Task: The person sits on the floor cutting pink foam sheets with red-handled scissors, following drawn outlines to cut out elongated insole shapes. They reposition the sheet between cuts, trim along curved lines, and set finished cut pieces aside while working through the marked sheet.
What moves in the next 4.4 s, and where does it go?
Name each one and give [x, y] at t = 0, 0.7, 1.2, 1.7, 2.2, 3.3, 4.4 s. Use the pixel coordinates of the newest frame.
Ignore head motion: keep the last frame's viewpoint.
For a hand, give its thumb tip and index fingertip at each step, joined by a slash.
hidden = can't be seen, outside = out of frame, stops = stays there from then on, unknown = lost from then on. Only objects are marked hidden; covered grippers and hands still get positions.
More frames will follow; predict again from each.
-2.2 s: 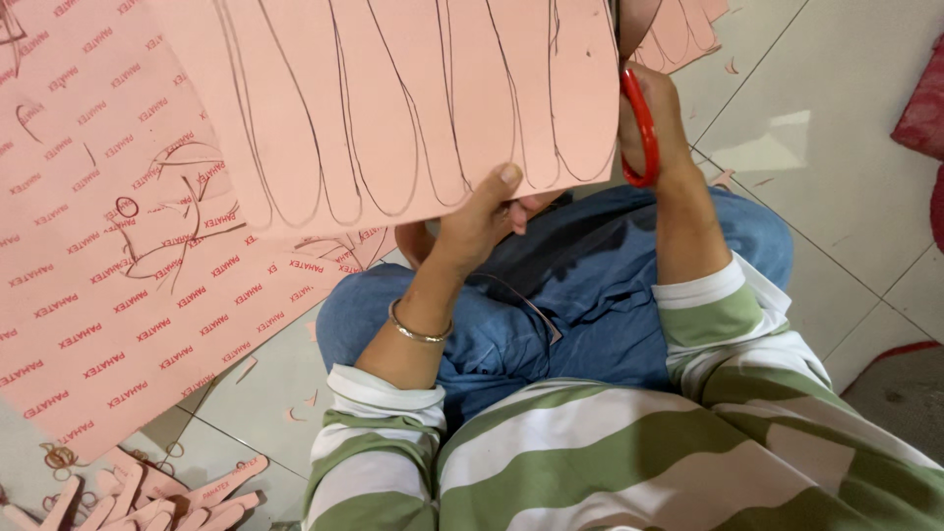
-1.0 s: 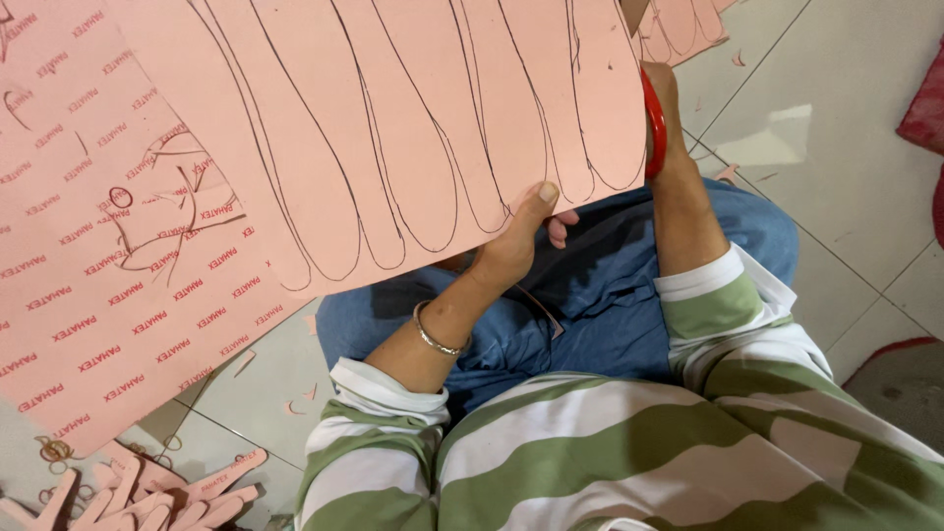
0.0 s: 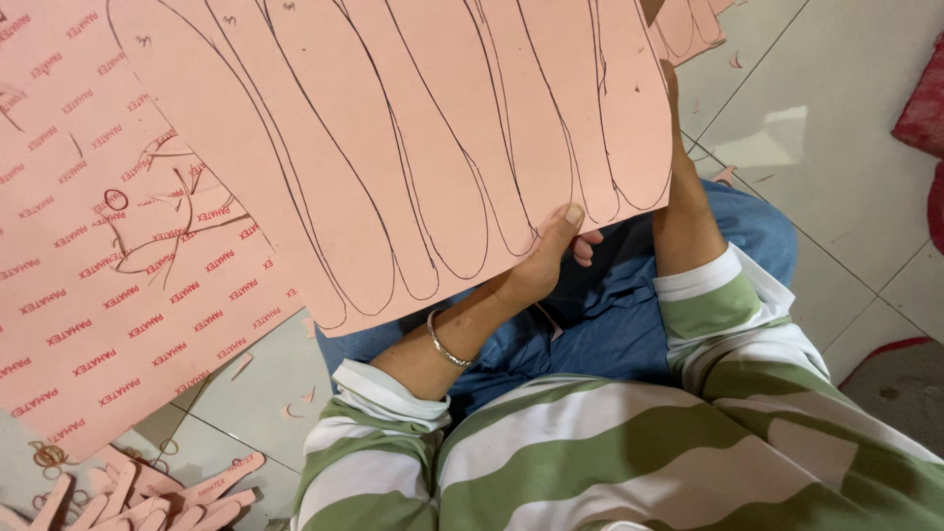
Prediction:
red-handled scissors: hidden hidden [677, 67] [663, 66] [716, 51] [739, 23] [643, 37]
pink foam sheet with drawn insole outlines: [413, 133] [449, 128] [469, 119] [364, 115] [219, 138] stops
pink foam insole piece: hidden hidden hidden [602, 32] [562, 29] [563, 64] [478, 65]
left hand: [574, 208]/[590, 232] [580, 214]/[598, 232] [584, 221]/[602, 237] [498, 167]/[519, 190] [466, 69]/[439, 34] [466, 138]/[478, 125] [350, 49]/[329, 38]
right hand: [590, 71]/[593, 83] [584, 76]/[590, 84] [588, 55]/[592, 63] [647, 21]/[627, 50] [708, 1]/[686, 24] [716, 4]/outside [597, 61]/[604, 41]

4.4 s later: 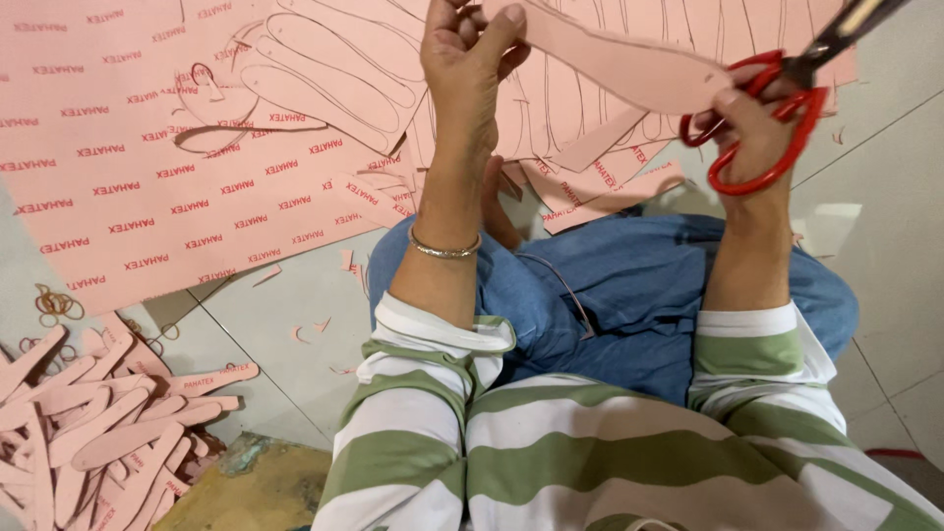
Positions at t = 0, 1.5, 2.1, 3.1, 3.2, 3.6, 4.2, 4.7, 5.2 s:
red-handled scissors: [782, 86] [641, 126] [633, 148] [661, 153] [660, 152] [654, 152] [664, 157] [657, 157] [652, 164]
pink foam insole piece: [619, 62] [562, 33] [564, 41] [605, 48] [610, 50] [603, 48] [618, 56] [611, 58] [617, 78]
left hand: [513, 7]/outside [575, 35]/[569, 19] [568, 30]/[565, 20] [623, 85]/[606, 18] [628, 86]/[606, 14] [617, 63]/[606, 31] [636, 77]/[618, 33] [614, 60]/[611, 32] [613, 53]/[606, 32]
right hand: [729, 95]/[741, 78] [617, 148]/[609, 142] [622, 169]/[605, 176] [648, 188]/[632, 179] [648, 184]/[631, 180] [641, 186]/[625, 176] [641, 173]/[638, 188] [634, 171]/[635, 188] [623, 170]/[619, 176]

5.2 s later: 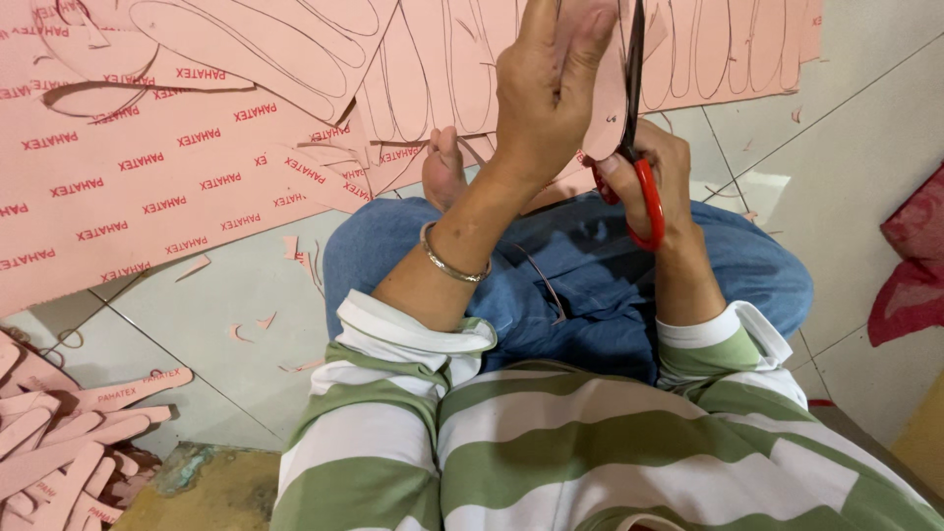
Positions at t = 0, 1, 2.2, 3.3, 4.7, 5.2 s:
red-handled scissors: [628, 148] [619, 151] [646, 149] [639, 93] [626, 81] [608, 68]
pink foam insole piece: [605, 52] [585, 67] [607, 83] [614, 104] [613, 119] [606, 121]
left hand: [604, 22]/outside [557, 4]/[561, 4] [589, 15]/[593, 8] [595, 24]/[584, 55] [594, 34]/[576, 76] [585, 35]/[574, 73]
right hand: [600, 153]/[593, 159] [585, 163]/[584, 162] [623, 151]/[605, 146] [612, 146]/[603, 149] [608, 144]/[606, 155] [598, 157]/[591, 156]

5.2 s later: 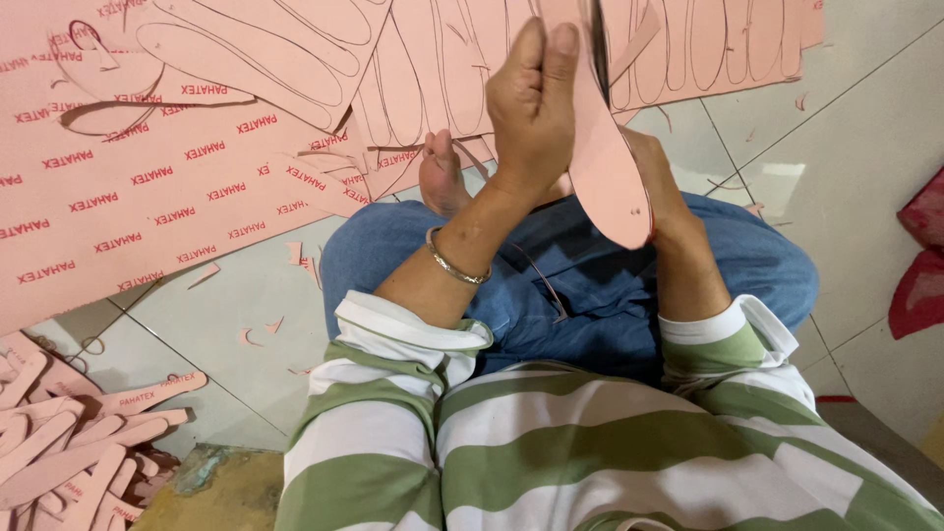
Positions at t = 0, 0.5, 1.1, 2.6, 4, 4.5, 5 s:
red-handled scissors: [602, 66] [615, 61] [619, 71] [608, 57] [633, 117] stops
pink foam insole piece: [594, 121] [608, 132] [610, 144] [603, 157] [545, 164] [557, 167] [566, 163]
left hand: [570, 37]/[562, 75] [584, 47]/[579, 83] [589, 43]/[576, 80] [596, 34]/[572, 68] [596, 33]/[611, 43] [618, 53]/[629, 64] [615, 48]/[620, 65]
right hand: [595, 156]/[588, 155] [594, 146]/[590, 143] [591, 149]/[592, 155] [580, 128]/[576, 148] [610, 136]/[599, 120] [638, 142]/[602, 127] [646, 145]/[600, 121]

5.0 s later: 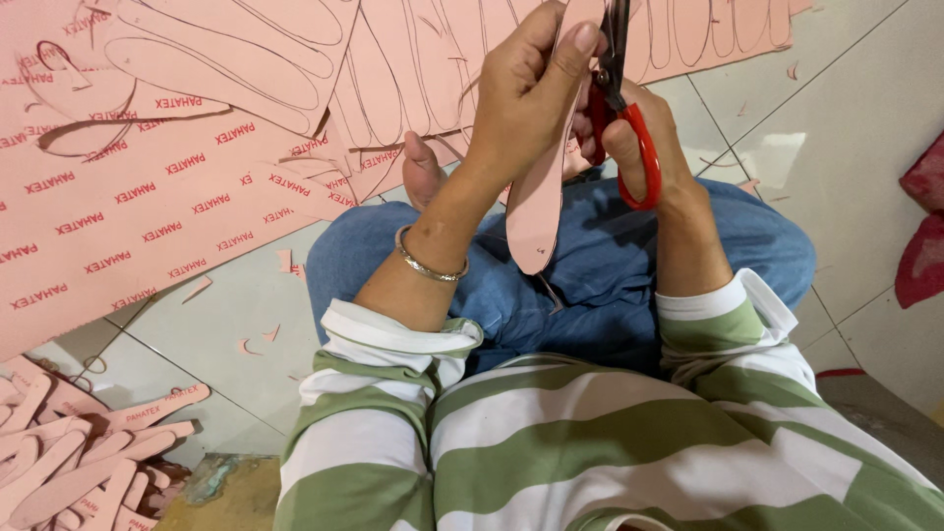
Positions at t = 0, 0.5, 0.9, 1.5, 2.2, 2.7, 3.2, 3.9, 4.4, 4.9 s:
red-handled scissors: [612, 100] [614, 102] [623, 99] [682, 80] [749, 68] [730, 75] [720, 64] [683, 56] [706, 48] [677, 49]
pink foam insole piece: [546, 155] [551, 156] [545, 155] [528, 108] [620, 36] [615, 29] [600, 25] [566, 21] [574, 30] [561, 123]
left hand: [586, 33]/[594, 50] [587, 40]/[591, 64] [588, 36]/[594, 64] [522, 3]/[542, 18] [495, 11]/[477, 0] [478, 244]/[448, 223] [606, 370]/[634, 356] [634, 392]/[671, 372] [607, 524]/outside [593, 93]/[589, 52]
right hand: [623, 132]/[580, 109] [621, 128]/[581, 117] [632, 119]/[597, 129] [672, 98]/[643, 117] [715, 56]/[698, 29] [713, 52]/[705, 51] [695, 46]/[679, 48] [658, 39]/[649, 38] [677, 31]/[666, 25] [627, 66]/[624, 49]

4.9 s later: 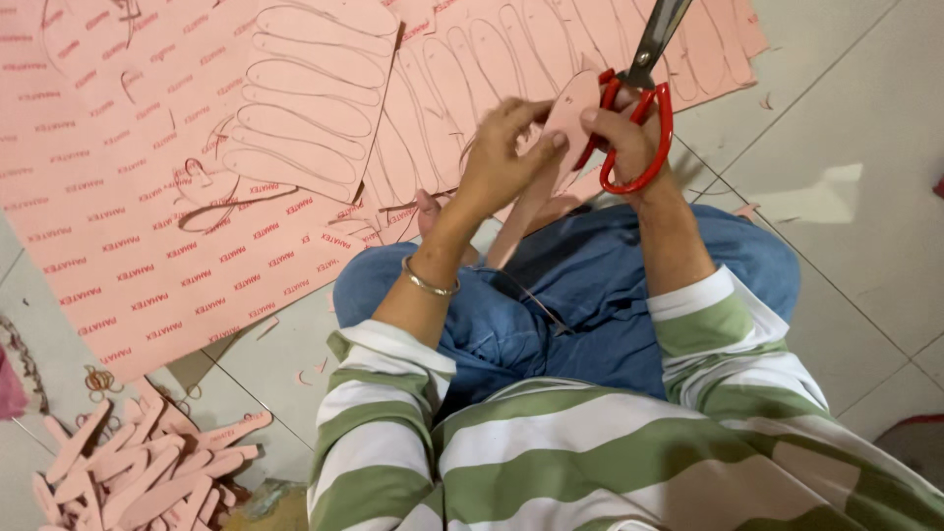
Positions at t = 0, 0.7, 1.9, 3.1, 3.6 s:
red-handled scissors: [634, 96] [578, 129] [671, 108] [565, 145] [570, 143]
pink foam insole piece: [543, 170] [512, 93] [564, 85] [493, 93] [492, 98]
left hand: [561, 141]/[555, 110] [482, 57]/[478, 67] [582, 115]/[572, 103] [527, 75]/[535, 70] [536, 82]/[542, 77]
right hand: [593, 116]/[589, 104] [545, 159]/[549, 150] [638, 99]/[630, 107] [561, 154]/[547, 166] [568, 150]/[553, 174]

